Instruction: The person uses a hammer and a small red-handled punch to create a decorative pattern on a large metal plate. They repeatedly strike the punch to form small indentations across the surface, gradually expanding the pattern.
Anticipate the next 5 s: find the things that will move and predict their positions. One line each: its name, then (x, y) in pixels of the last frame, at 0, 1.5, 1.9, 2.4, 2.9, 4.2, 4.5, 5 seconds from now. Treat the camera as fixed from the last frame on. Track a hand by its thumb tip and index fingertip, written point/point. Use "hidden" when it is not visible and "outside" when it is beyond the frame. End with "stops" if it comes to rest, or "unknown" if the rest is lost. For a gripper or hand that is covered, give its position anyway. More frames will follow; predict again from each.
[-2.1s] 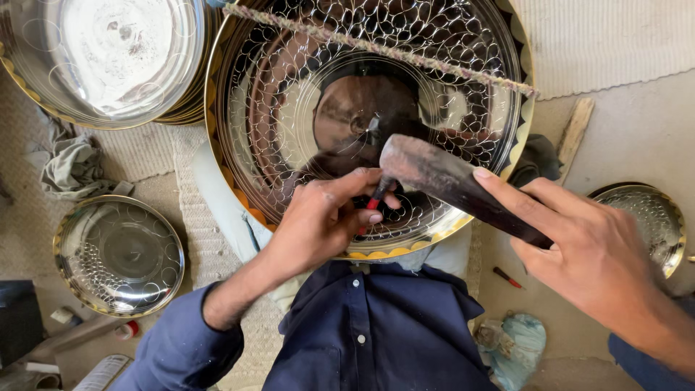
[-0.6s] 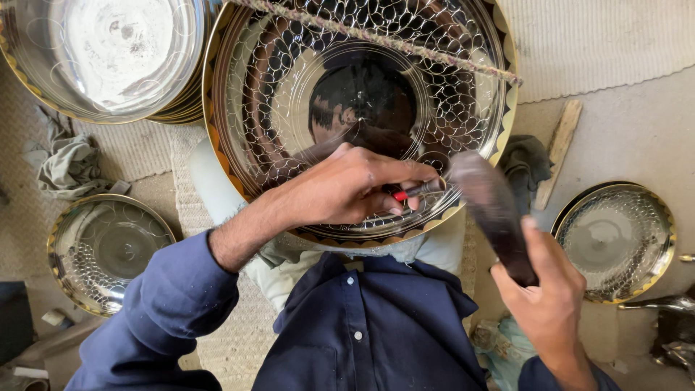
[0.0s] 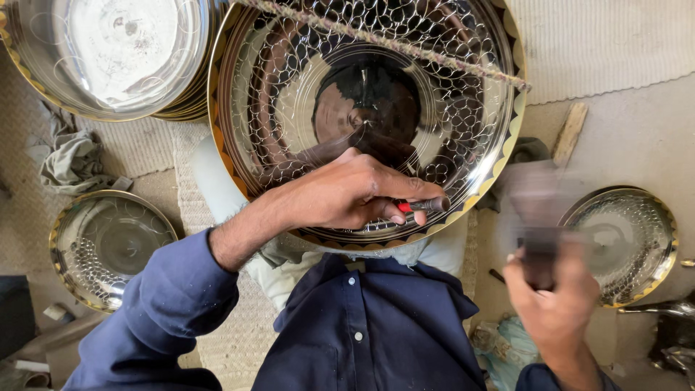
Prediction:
dark wooden mallet: (536, 223) (484, 114) (521, 130) (564, 188) (553, 253) (484, 120) (468, 108) (549, 174)
small red-handled punch: (416, 205) (388, 139) (410, 146) (447, 179) (452, 211) (381, 147) (372, 150) (432, 166)
left hand: (405, 219)/(444, 195) (391, 152)/(384, 113) (411, 156)/(419, 111) (422, 183)/(475, 159) (432, 211)/(488, 211) (385, 158)/(381, 125) (383, 159)/(367, 127) (421, 185)/(450, 149)
right hand: (499, 266)/(538, 232) (570, 168)/(522, 92) (579, 180)/(555, 107) (530, 234)/(600, 194) (498, 257)/(560, 243) (560, 164)/(534, 92) (576, 160)/(513, 86) (545, 222)/(585, 162)

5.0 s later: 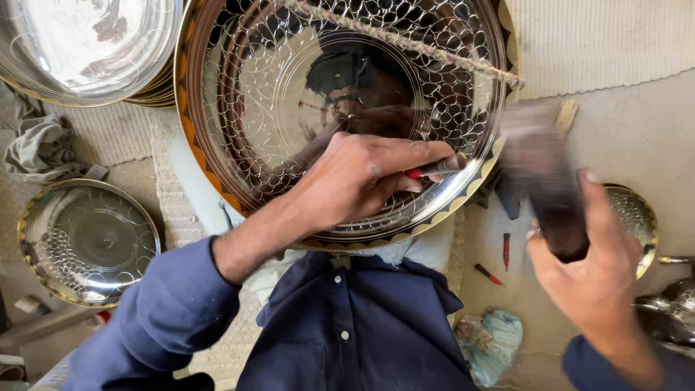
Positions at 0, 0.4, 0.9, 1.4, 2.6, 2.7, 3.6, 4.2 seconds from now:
dark wooden mallet: (546, 180) (562, 221) (511, 215) (563, 136) (504, 110) (482, 147) (545, 211) (500, 226)
small red-handled punch: (427, 169) (436, 201) (418, 157) (405, 158) (382, 153) (386, 160) (425, 199) (421, 191)
left hand: (415, 188)/(447, 152) (401, 197)/(468, 189) (407, 176)/(438, 133) (391, 167)/(421, 126) (378, 169)/(385, 129) (377, 171)/(393, 131) (413, 212)/(457, 188) (392, 189)/(444, 182)
right hand: (539, 229)/(585, 169) (496, 251)/(568, 220) (497, 245)/(546, 220) (520, 209)/(540, 153) (547, 180)/(519, 100) (542, 193)/(513, 116) (495, 251)/(543, 209) (487, 252)/(531, 229)

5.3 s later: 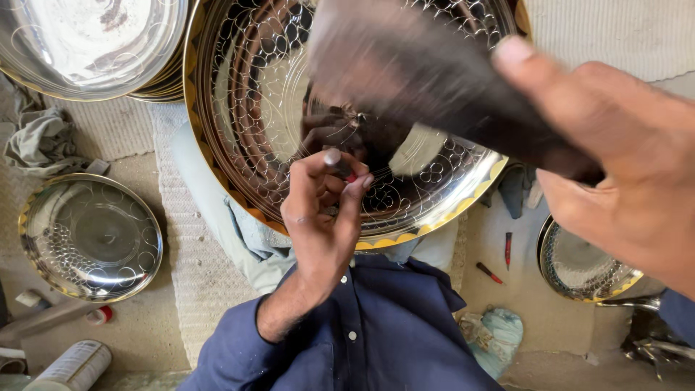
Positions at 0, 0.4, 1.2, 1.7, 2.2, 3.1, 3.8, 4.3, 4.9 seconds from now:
dark wooden mallet: (445, 87) (421, 112) (494, 119) (495, 176) (567, 225) (532, 367) (558, 337) (594, 339) (492, 232)
small red-handled punch: (343, 169) (343, 170) (380, 165) (408, 184) (430, 211) (384, 153) (429, 208) (431, 233) (430, 207)
left hand: (357, 177)/(337, 157) (364, 180)/(338, 156) (380, 182)/(382, 143) (399, 195)/(427, 157) (413, 222)/(457, 202) (388, 175)/(397, 138) (414, 221)/(460, 193) (412, 242)/(462, 235) (422, 216)/(462, 201)
right hand: (555, 173)/(483, 74) (551, 156)/(457, 80) (550, 191)/(511, 111) (540, 221)/(552, 150) (510, 258)/(556, 226) (500, 285)/(591, 281) (470, 298)/(560, 298) (497, 284)/(543, 286) (486, 270)/(528, 241)

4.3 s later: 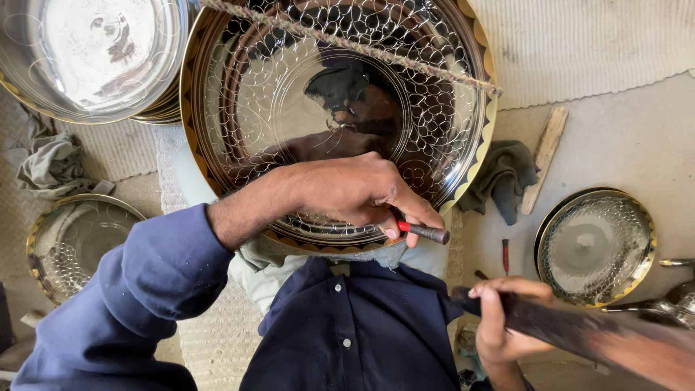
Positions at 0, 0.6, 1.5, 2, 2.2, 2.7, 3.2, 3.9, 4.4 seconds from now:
dark wooden mallet: (581, 331) (480, 231) (453, 118) (485, 187) (491, 216) (506, 242) (525, 233) (473, 157) (472, 168)
small red-handled punch: (416, 229) (412, 203) (360, 176) (394, 193) (413, 212) (426, 212) (423, 214) (367, 176) (386, 182)
left hand: (397, 238)/(445, 230) (405, 212)/(441, 195) (367, 191)/(358, 152) (385, 204)/(413, 164) (390, 218)/(429, 197) (402, 218)/(453, 197) (410, 226)/(451, 200) (375, 193)/(361, 154) (390, 198)/(383, 163)
right hand: (486, 281)/(529, 280) (477, 268)/(514, 238) (513, 179)/(475, 77) (534, 235)/(520, 173) (515, 255)/(535, 209) (492, 275)/(537, 241) (512, 262)/(550, 228) (531, 194)/(521, 137) (561, 223)/(507, 158)

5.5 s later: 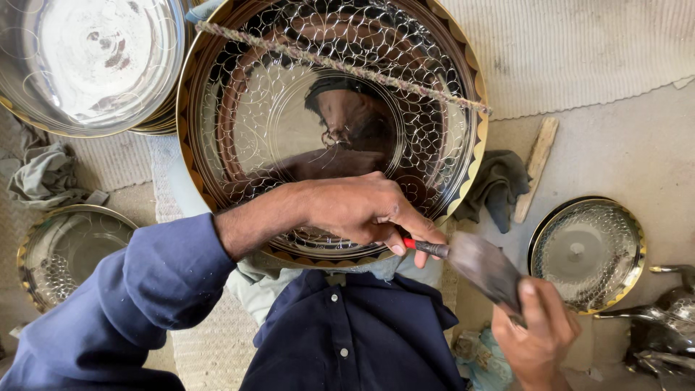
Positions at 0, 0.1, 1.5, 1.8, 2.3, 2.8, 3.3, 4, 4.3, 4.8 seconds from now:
dark wooden mallet: (486, 274) (548, 292) (520, 164) (459, 167) (491, 71) (499, 144) (516, 223) (529, 217) (614, 245) (500, 184)
small red-handled punch: (420, 245) (423, 246) (398, 191) (373, 189) (352, 186) (395, 187) (431, 213) (419, 197) (430, 205) (416, 190)
left hand: (403, 254)/(452, 250) (402, 252)/(453, 246) (383, 208)/(404, 168) (374, 202)/(378, 158) (373, 198)/(347, 169) (387, 202)/(401, 164) (410, 217)/(457, 199) (409, 205)/(444, 178) (403, 209)/(456, 187) (395, 202)/(433, 168)
right hand: (498, 297)/(521, 290) (506, 290)/(581, 277) (521, 231)/(548, 149) (548, 211)/(485, 150) (531, 143)/(521, 47) (526, 217)/(511, 117) (512, 258)/(559, 218) (526, 247)/(579, 209) (552, 243)/(610, 228) (524, 226)/(553, 166)

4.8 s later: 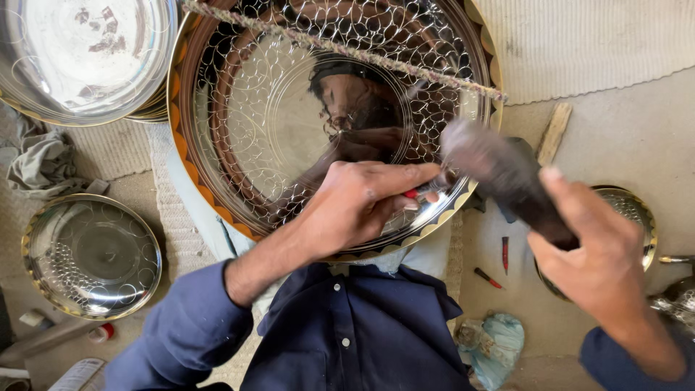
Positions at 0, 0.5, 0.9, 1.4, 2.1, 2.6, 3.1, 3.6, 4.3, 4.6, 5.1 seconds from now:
dark wooden mallet: (508, 181) (484, 104) (440, 122) (487, 90) (556, 221) (619, 288) (490, 265) (543, 271) (539, 225) (507, 168) (452, 145)
small red-handled punch: (421, 189) (369, 179) (355, 180) (362, 183) (416, 193) (429, 207) (432, 240) (440, 227) (433, 203) (401, 176) (370, 176)
left hand: (399, 201)/(440, 166) (373, 189)/(371, 151) (372, 191)/(351, 165) (377, 195)/(356, 170) (418, 206)/(449, 168) (413, 215)/(460, 189) (416, 242)/(466, 246) (418, 231)/(473, 230) (400, 203)/(456, 188) (386, 185)/(413, 151) (381, 184)/(371, 147)
right hand: (533, 224)/(566, 163) (534, 161)/(515, 71) (538, 167)/(465, 97) (540, 169)/(522, 62) (495, 275)/(524, 236) (531, 279)/(625, 278) (483, 281)/(525, 282) (495, 276)/(576, 282) (513, 255)/(593, 236) (540, 214)/(560, 156) (538, 198)/(484, 119)

